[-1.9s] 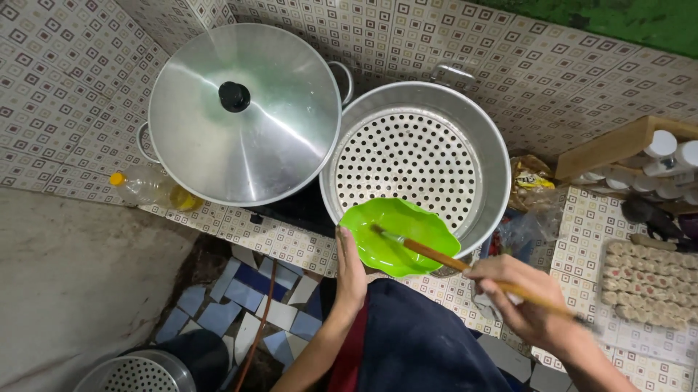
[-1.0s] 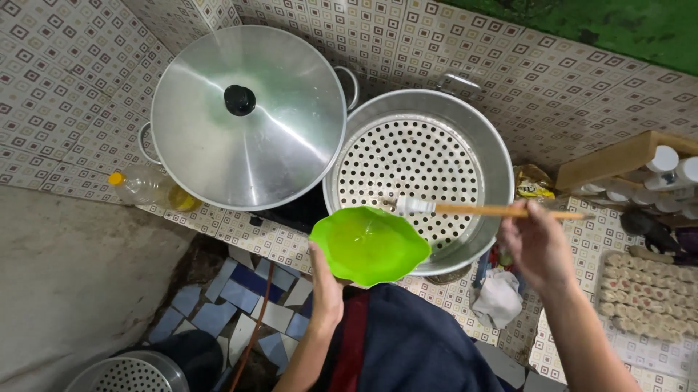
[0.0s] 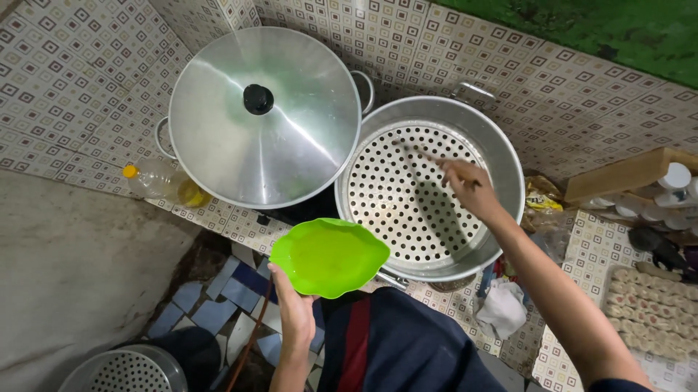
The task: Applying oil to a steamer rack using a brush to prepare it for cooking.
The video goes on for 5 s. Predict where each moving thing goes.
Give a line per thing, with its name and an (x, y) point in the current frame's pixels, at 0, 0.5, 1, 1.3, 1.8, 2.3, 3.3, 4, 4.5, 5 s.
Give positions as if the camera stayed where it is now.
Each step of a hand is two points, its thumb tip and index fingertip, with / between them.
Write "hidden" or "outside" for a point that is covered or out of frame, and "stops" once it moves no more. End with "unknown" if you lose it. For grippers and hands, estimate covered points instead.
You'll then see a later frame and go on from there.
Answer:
green leaf-shaped plastic bowl: (329, 257) (313, 259) (314, 257) (314, 257) (318, 257) (341, 248) (377, 230) (327, 236) stops
long wooden-handled brush: (438, 162) (411, 195) (428, 230) (462, 173) (432, 151) (495, 191) (489, 239) (469, 236) (452, 253) (456, 257)
left hand: (269, 269)/(281, 248) (252, 275)/(268, 251) (254, 272)/(268, 249) (254, 273)/(268, 250) (257, 274)/(271, 250) (282, 261)/(290, 244) (318, 238)/(315, 227) (266, 249)/(287, 227) (272, 250)/(282, 227) (271, 252)/(282, 227)
right hand: (443, 169)/(432, 165) (423, 202)/(408, 200) (438, 232)/(419, 228) (467, 184)/(467, 188) (437, 167)/(427, 157) (518, 204)/(496, 194) (530, 228)/(503, 238) (484, 231)/(471, 231) (470, 256)/(453, 254) (466, 260)/(450, 260)

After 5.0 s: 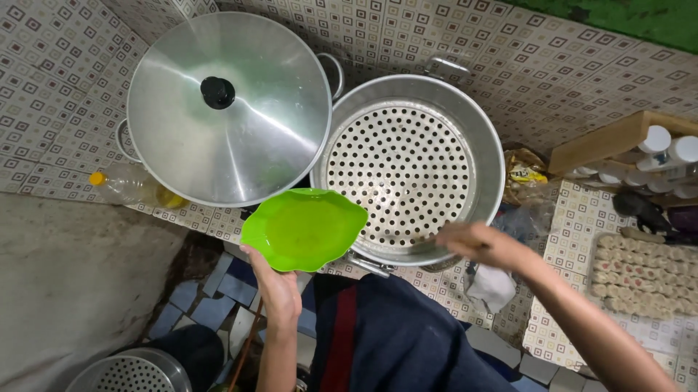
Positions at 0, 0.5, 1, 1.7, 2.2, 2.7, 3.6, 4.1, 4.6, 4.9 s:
green leaf-shaped plastic bowl: (304, 230) (303, 231) (301, 232) (295, 234) (313, 233) (368, 221) (357, 209) (333, 211) (327, 213) (324, 214)
long wooden-handled brush: (436, 241) (421, 237) (422, 225) (438, 137) (451, 187) (474, 256) (567, 214) (470, 251) (460, 243) (502, 192)
left hand: (241, 253)/(255, 224) (240, 255)/(252, 227) (239, 256)/(251, 228) (232, 262)/(246, 235) (250, 254)/(265, 229) (306, 227)/(307, 214) (295, 215)/(311, 193) (267, 216)/(297, 198) (262, 220)/(286, 201) (258, 223)/(284, 204)
right hand: (446, 243)/(431, 244) (431, 238)/(414, 235) (432, 229)/(416, 224) (435, 147)/(429, 154) (473, 204)/(451, 195) (501, 296)/(471, 262) (627, 210)/(592, 213) (476, 252)/(466, 254) (473, 248)/(461, 247) (490, 203)/(483, 195)

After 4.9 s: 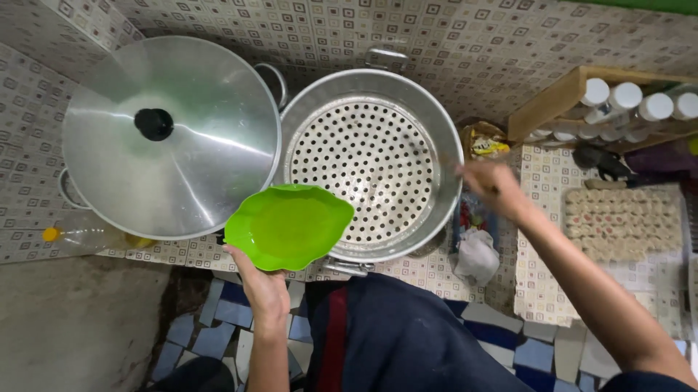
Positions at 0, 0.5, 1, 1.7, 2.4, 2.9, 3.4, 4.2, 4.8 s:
green leaf-shaped plastic bowl: (289, 226) (281, 232) (282, 236) (283, 237) (307, 233) (335, 230) (324, 230) (304, 233) (304, 234)
long wooden-handled brush: (464, 171) (454, 188) (450, 217) (448, 223) (516, 189) (457, 231) (497, 204) (474, 196) (475, 187)
left hand: (220, 250)/(247, 224) (212, 257)/(241, 229) (214, 260)/(239, 234) (217, 260)/(239, 235) (245, 260)/(258, 238) (270, 251)/(274, 236) (259, 250)/(273, 227) (237, 254)/(266, 227) (236, 256)/(260, 228)
right hand: (453, 184)/(446, 178) (449, 197)/(440, 194) (443, 223)/(434, 221) (458, 230)/(455, 227) (563, 176)/(532, 191) (464, 232)/(444, 231) (549, 175)/(517, 196) (473, 199)/(470, 204) (477, 196)/(475, 195)

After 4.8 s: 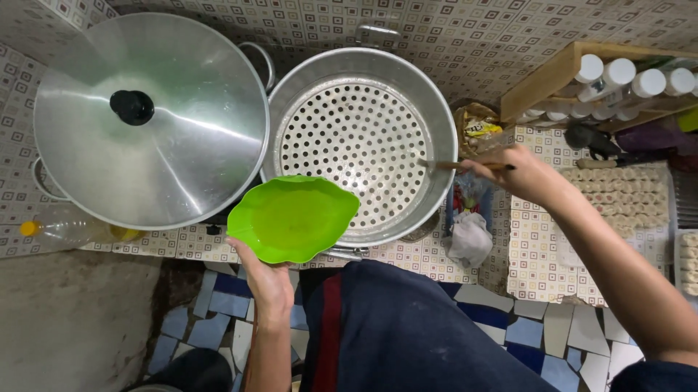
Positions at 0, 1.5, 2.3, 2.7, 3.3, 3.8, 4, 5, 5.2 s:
green leaf-shaped plastic bowl: (293, 219) (280, 222) (282, 223) (278, 225) (314, 216) (327, 214) (314, 218) (271, 225) (276, 221)
long wooden-handled brush: (467, 166) (419, 207) (433, 192) (439, 167) (458, 230) (431, 228) (446, 192) (435, 162) (434, 121)
left hand: (222, 243)/(247, 214) (212, 249)/(230, 220) (213, 245)/(232, 219) (209, 250)/(230, 223) (245, 245)/(260, 217) (259, 241)/(264, 228) (247, 246)/(260, 220) (201, 253)/(230, 222) (208, 249)/(234, 220)
right hand: (469, 174)/(467, 174) (431, 211)/(427, 213) (432, 194)/(426, 195) (435, 181)/(433, 178) (466, 263)/(444, 238) (474, 230)/(447, 234) (518, 165)/(484, 184) (442, 150)/(442, 165) (433, 117)/(432, 128)

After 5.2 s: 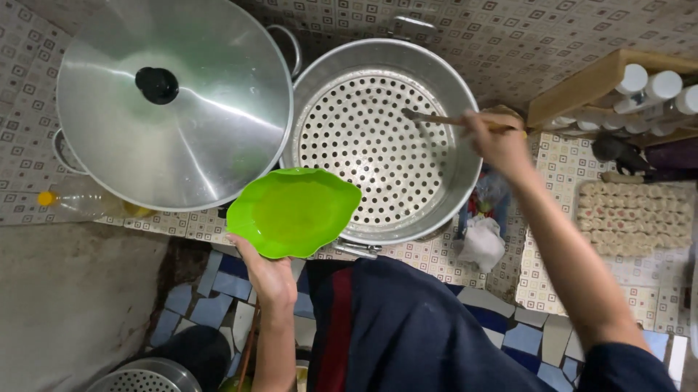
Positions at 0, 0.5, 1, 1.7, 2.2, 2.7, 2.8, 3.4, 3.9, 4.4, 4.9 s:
green leaf-shaped plastic bowl: (293, 212) (289, 217) (285, 224) (252, 265) (250, 285) (326, 246) (337, 238) (320, 209) (307, 208) (308, 211) (303, 214)
long wooden-handled brush: (462, 121) (429, 142) (418, 160) (389, 128) (400, 197) (475, 244) (499, 260) (561, 153) (456, 162) (460, 139) (456, 161)
left hand: (224, 235)/(250, 207) (223, 242)/(242, 215) (217, 256)/(238, 217) (177, 308)/(204, 259) (180, 335)/(204, 280) (254, 268)/(269, 236) (264, 263)/(281, 231) (251, 232)/(272, 201) (236, 225)/(254, 199) (239, 227)/(255, 202) (235, 230)/(250, 205)
right hand: (462, 117)/(459, 128) (428, 151)/(423, 146) (417, 166)/(408, 167) (388, 140)/(380, 137) (400, 180)/(395, 201) unknown

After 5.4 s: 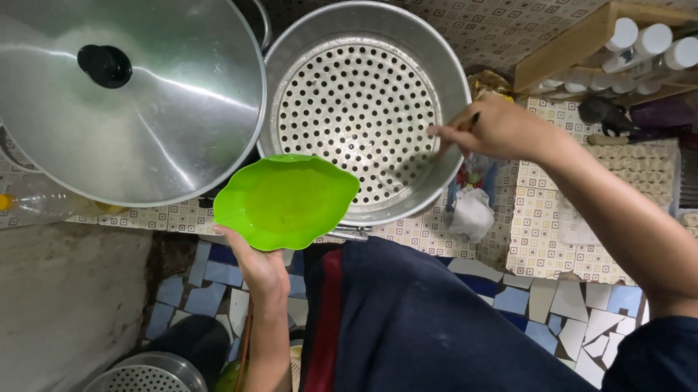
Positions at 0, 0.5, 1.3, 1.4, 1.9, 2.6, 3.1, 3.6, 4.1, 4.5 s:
green leaf-shaped plastic bowl: (286, 201) (287, 201) (285, 198) (289, 198) (288, 203) (281, 208) (283, 213) (298, 218) (324, 221) (300, 227)
long wooden-handled brush: (453, 137) (443, 146) (437, 177) (459, 155) (450, 175) (449, 142) (456, 177) (512, 163) (498, 249) (516, 129)
left hand: (216, 227)/(230, 196) (218, 230)/(232, 198) (218, 227)/(232, 195) (219, 226)/(234, 192) (218, 227)/(231, 196) (212, 237)/(223, 207) (215, 240)/(225, 210) (227, 256)/(244, 219) (246, 252)/(259, 220) (227, 263)/(249, 223)
right hand: (435, 140)/(440, 159) (427, 140)/(434, 162) (434, 182)/(432, 187) (450, 166)/(448, 166) (444, 177)/(441, 187) (441, 161)/(442, 163) (453, 190)/(452, 184) (516, 187)/(505, 177) (544, 295)/(499, 265) (515, 124)/(504, 132)

